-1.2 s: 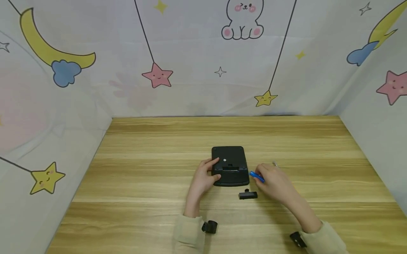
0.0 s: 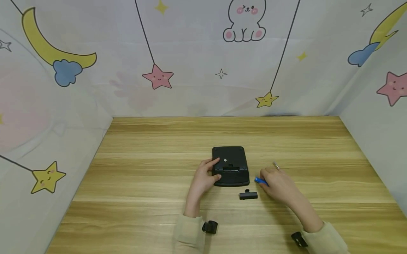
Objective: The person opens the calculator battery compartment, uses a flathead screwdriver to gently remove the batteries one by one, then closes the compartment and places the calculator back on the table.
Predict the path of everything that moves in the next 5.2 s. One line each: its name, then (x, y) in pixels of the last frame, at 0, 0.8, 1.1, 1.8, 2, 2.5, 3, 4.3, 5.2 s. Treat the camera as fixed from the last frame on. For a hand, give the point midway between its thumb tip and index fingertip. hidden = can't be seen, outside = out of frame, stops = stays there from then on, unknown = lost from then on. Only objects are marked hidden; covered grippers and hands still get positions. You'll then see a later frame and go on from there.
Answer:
right hand: (256, 182) (257, 182) (255, 181) (254, 180) (254, 180) (251, 182) (243, 189) (241, 193) (243, 195)

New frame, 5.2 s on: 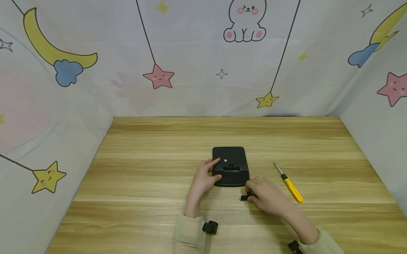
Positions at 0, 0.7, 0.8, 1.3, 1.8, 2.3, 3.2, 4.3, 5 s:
black battery cover: (246, 197) (246, 196) (246, 195) (246, 189) (245, 181) (240, 175) (234, 170) (229, 168) (229, 168)
right hand: (243, 195) (243, 191) (243, 190) (243, 185) (242, 179) (239, 174) (232, 165) (227, 165) (227, 164)

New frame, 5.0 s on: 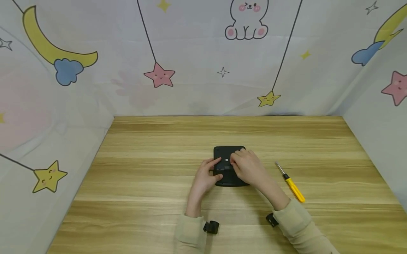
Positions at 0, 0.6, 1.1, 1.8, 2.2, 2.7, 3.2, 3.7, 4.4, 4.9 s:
right hand: (228, 164) (227, 168) (228, 168) (231, 166) (238, 165) (241, 164) (241, 163) (240, 162) (244, 159) (245, 159)

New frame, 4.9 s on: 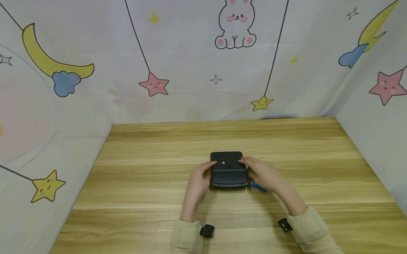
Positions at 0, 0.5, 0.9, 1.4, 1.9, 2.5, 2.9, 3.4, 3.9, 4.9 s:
left hand: (209, 168) (210, 167) (209, 166) (207, 166) (208, 164) stops
right hand: (239, 165) (240, 166) (240, 165) (240, 163) (241, 162) (239, 157) (241, 157) (239, 157) (237, 156) (236, 159)

